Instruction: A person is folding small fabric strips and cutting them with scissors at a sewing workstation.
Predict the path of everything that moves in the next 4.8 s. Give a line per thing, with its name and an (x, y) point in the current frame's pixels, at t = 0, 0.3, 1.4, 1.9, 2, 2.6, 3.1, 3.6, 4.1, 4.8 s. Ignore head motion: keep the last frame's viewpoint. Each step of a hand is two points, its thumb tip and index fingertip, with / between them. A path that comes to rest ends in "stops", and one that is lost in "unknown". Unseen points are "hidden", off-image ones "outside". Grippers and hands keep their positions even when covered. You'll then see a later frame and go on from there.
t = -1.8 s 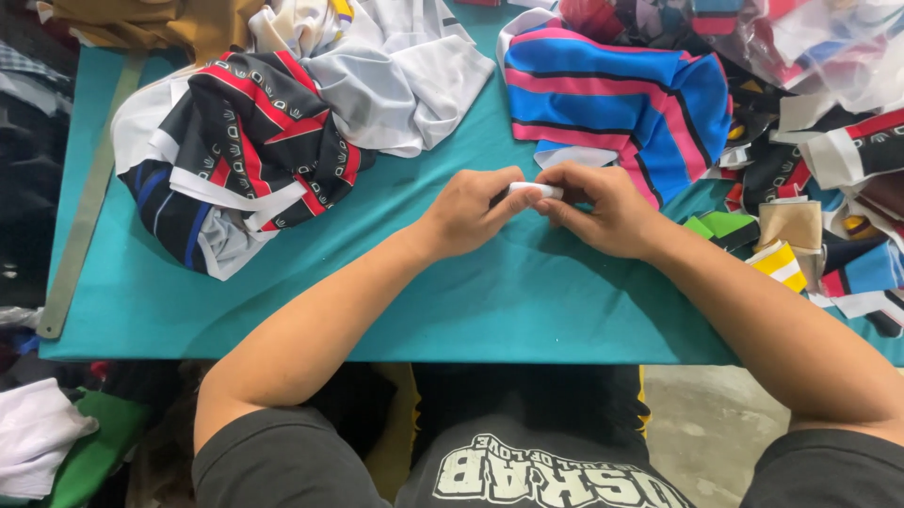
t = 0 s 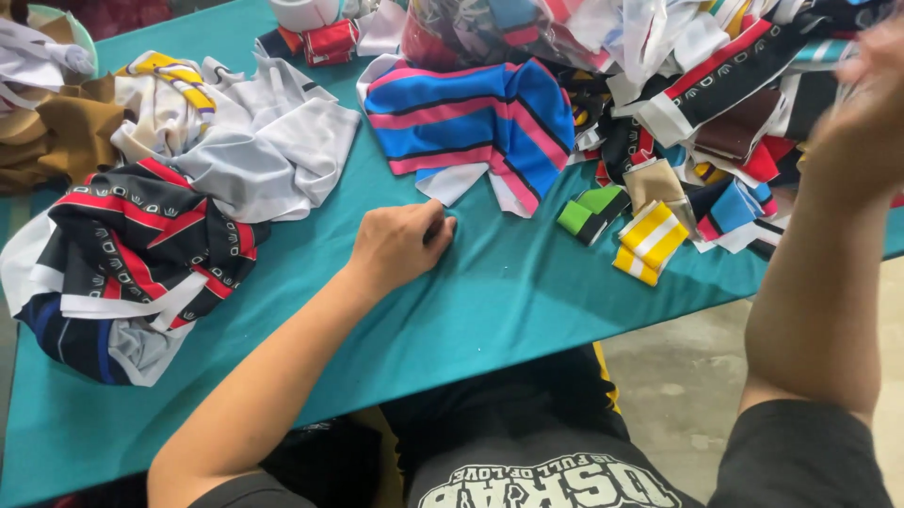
green and black fabric strip: (593, 213) (593, 213) (593, 213) (593, 213) (593, 213) (593, 213) (593, 213) (597, 214) (593, 217) (559, 222)
blue and pink striped cloth: (473, 127) (473, 127) (466, 117) (455, 117) (454, 113) (444, 123) (438, 132) stops
left hand: (446, 219)/(422, 233) (447, 221)/(423, 235) (511, 186)/(510, 187) (520, 188)/(511, 181) (538, 178)/(540, 171) (521, 142)/(496, 142) (496, 128)/(492, 129) (587, 220)/(586, 188) (569, 214)/(572, 206) (572, 202)/(569, 199)
right hand: (874, 64)/(838, 66) (666, 109)/(673, 82) (590, 102)/(582, 101) (601, 94)/(590, 98) (603, 93)/(592, 98) (611, 99)/(599, 110) (609, 99)/(600, 110) (613, 99)/(600, 108) (613, 100)/(601, 110) (600, 105)/(593, 111)

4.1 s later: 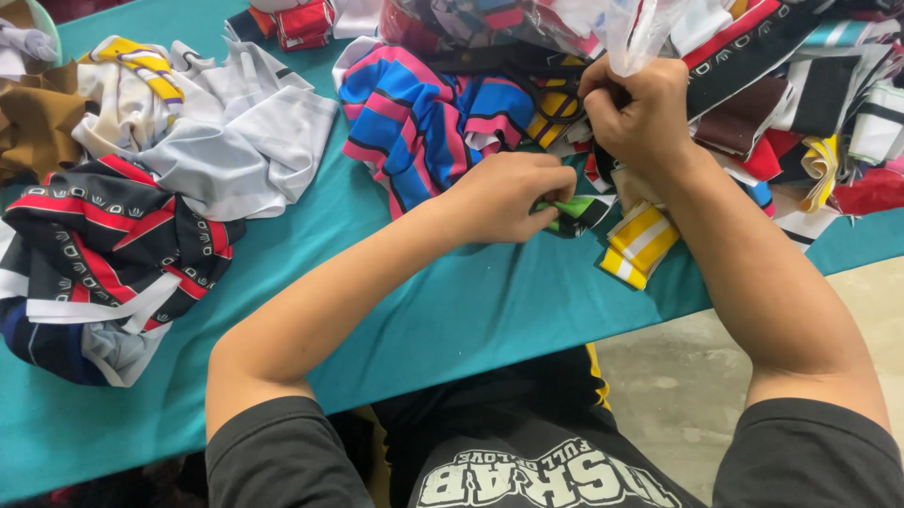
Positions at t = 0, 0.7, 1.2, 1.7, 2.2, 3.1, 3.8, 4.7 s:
green and black fabric strip: (575, 214) (541, 219) (540, 157) (551, 130) (542, 146) (465, 244) (439, 246) (379, 243)
blue and pink striped cloth: (427, 123) (427, 123) (427, 123) (427, 123) (427, 123) (427, 123) (436, 88) (410, 108)
left hand: (553, 210)/(555, 202) (555, 197)/(553, 193) (525, 143)/(537, 132) (508, 123)/(511, 114) (486, 153)/(507, 133) (379, 274)/(385, 270) (361, 273)/(366, 265) (344, 242)/(349, 233)
right hand: (600, 88)/(588, 98) (587, 92)/(580, 99) (530, 197)/(531, 126) (551, 142)/(567, 136) (554, 127)/(546, 92) (510, 148)/(518, 125) (489, 62)/(498, 51) (410, 241)/(392, 241)

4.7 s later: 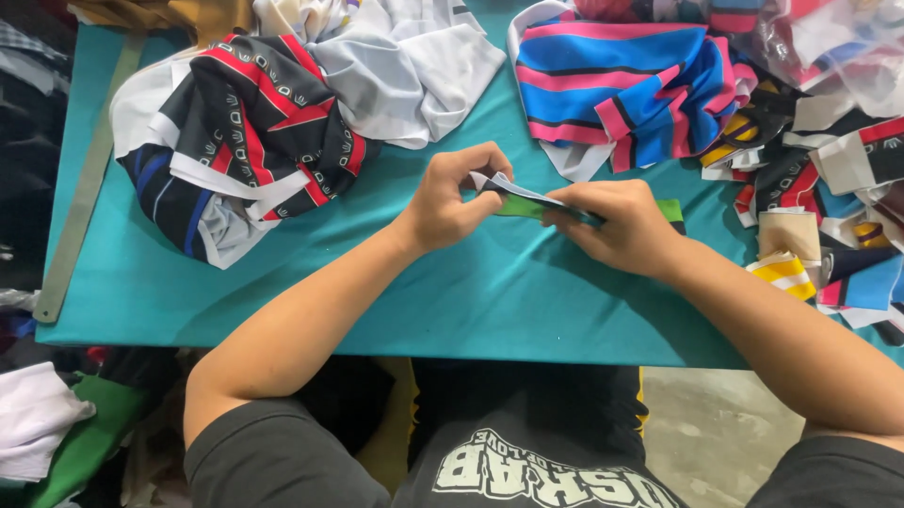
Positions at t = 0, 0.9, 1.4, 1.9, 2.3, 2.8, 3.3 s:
green and black fabric strip: (544, 207) (545, 183) (537, 170) (545, 165) (557, 157) (552, 158) (554, 172)
left hand: (495, 197)/(506, 189) (484, 137)/(487, 133) (451, 109)/(456, 103) (456, 109)/(458, 100) (458, 108)/(460, 104) (445, 105)/(446, 113) (450, 124)/(456, 129)
right hand: (554, 216)/(541, 209) (564, 204)/(558, 206) (593, 211)/(568, 211) (595, 183)/(584, 194) (621, 181)/(613, 194) (618, 191)/(611, 196) (625, 198)/(626, 205)

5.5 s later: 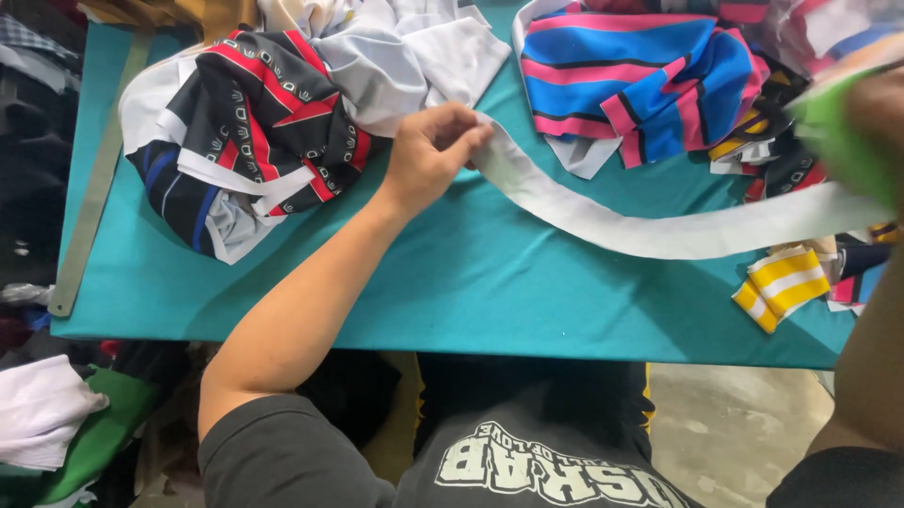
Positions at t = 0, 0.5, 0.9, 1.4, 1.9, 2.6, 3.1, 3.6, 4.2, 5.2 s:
green and black fabric strip: (692, 234) (584, 199) (553, 197) (552, 197) (548, 204) (532, 163) (495, 208) (495, 211) (489, 219) (487, 222)
blue and pink striped cloth: (636, 82) (636, 82) (636, 82) (636, 82) (636, 82) (636, 82) (636, 82) (636, 82) (612, 73) (610, 88)
large black scissors: (745, 112) (745, 112) (745, 112) (745, 112) (745, 112) (745, 112) (745, 112) (745, 112) (745, 112) (739, 84)
left hand: (485, 130)/(481, 134) (508, 148)/(513, 147) (506, 146)/(514, 151) (509, 159)/(515, 151) (501, 172)/(502, 141) (513, 162)/(510, 156) (536, 179)/(517, 188) (533, 175)/(528, 191) (535, 187)/(509, 201) (534, 189)/(525, 201)
right hand: (800, 107)/(789, 86) (548, 145)/(545, 135) (520, 150)/(523, 145) (523, 148)/(529, 145) (511, 153)/(515, 139) (553, 107)/(563, 112) (550, 157)/(553, 158) (747, 108)/(763, 78) (610, 107)/(608, 42) (756, 104)/(772, 70)

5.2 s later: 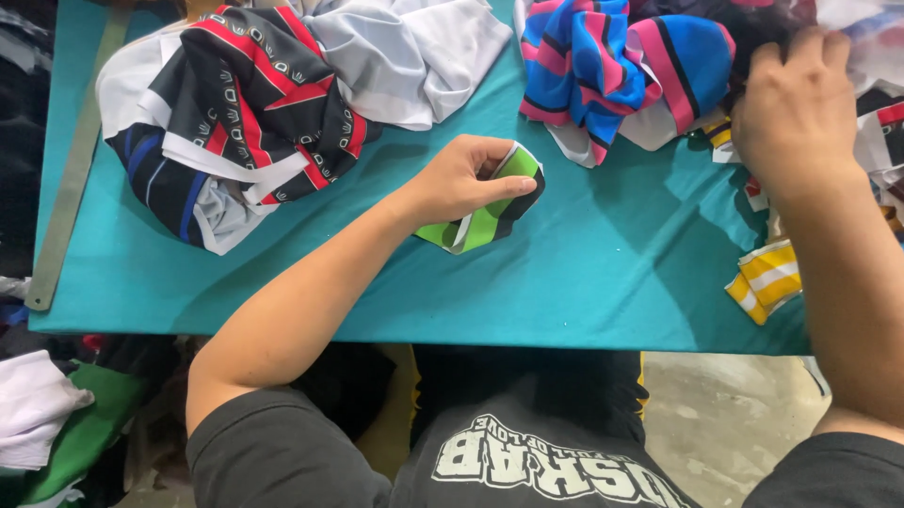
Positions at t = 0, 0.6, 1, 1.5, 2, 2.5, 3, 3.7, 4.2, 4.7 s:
blue and pink striped cloth: (621, 73) (621, 73) (621, 73) (603, 81) (599, 69) stops
large black scissors: (737, 78) (733, 86) (729, 105) (794, 61) (779, 80) (564, 85) (556, 93) (560, 103) stops
left hand: (533, 183)/(523, 195) (530, 188)/(524, 199) (529, 187)/(512, 199) (526, 171)/(492, 183) (529, 171)/(505, 180) (528, 175)/(492, 182) (526, 164)/(530, 162) (522, 175)/(514, 183) (523, 162)/(516, 178) (529, 166)/(518, 181)
right hand: (752, 98)/(769, 63) (742, 126)/(734, 53) (713, 138)/(721, 109) (725, 100)/(797, 2) (740, 159)/(783, 62) (551, 148)/(550, 76) (554, 167)/(553, 108) (533, 179)/(561, 105) stops

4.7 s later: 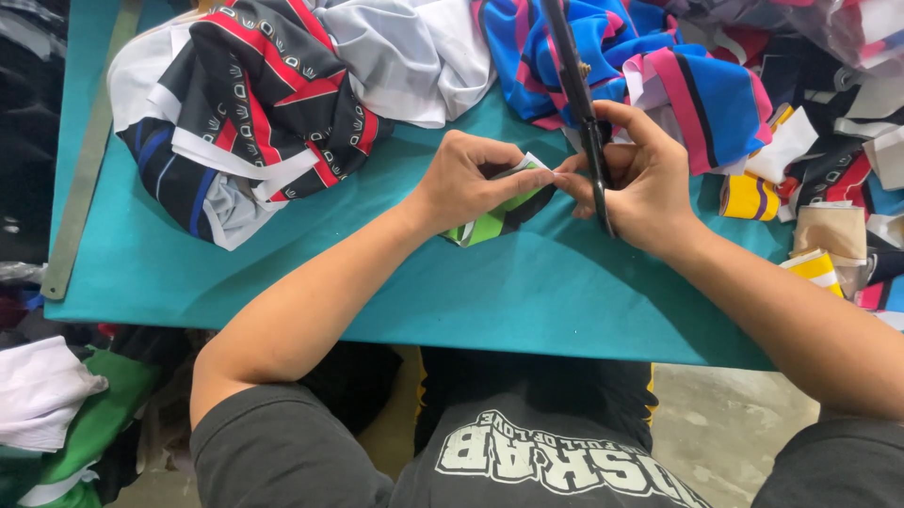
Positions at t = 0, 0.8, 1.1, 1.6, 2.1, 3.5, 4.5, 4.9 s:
green and black fabric strip: (501, 212) (501, 208) (507, 189) (474, 179) (440, 156) (427, 150) stops
large black scissors: (583, 107) (591, 103) (599, 96) (588, 98) (548, 124) (570, 136) (564, 145) (564, 143)
left hand: (546, 172)/(533, 188) (544, 179)/(547, 149) (537, 166)/(532, 155) (514, 133)/(522, 111) (447, 73)/(451, 45) (414, 48)/(394, 42) (439, 67)/(412, 40) (438, 68)/(417, 36)
right hand: (551, 185)/(581, 105) (558, 178)/(589, 101) (565, 168)/(593, 97) (580, 169)/(580, 120) (599, 184)/(558, 143) (640, 186)/(581, 147) (618, 205)/(571, 156) (615, 205)/(572, 153)

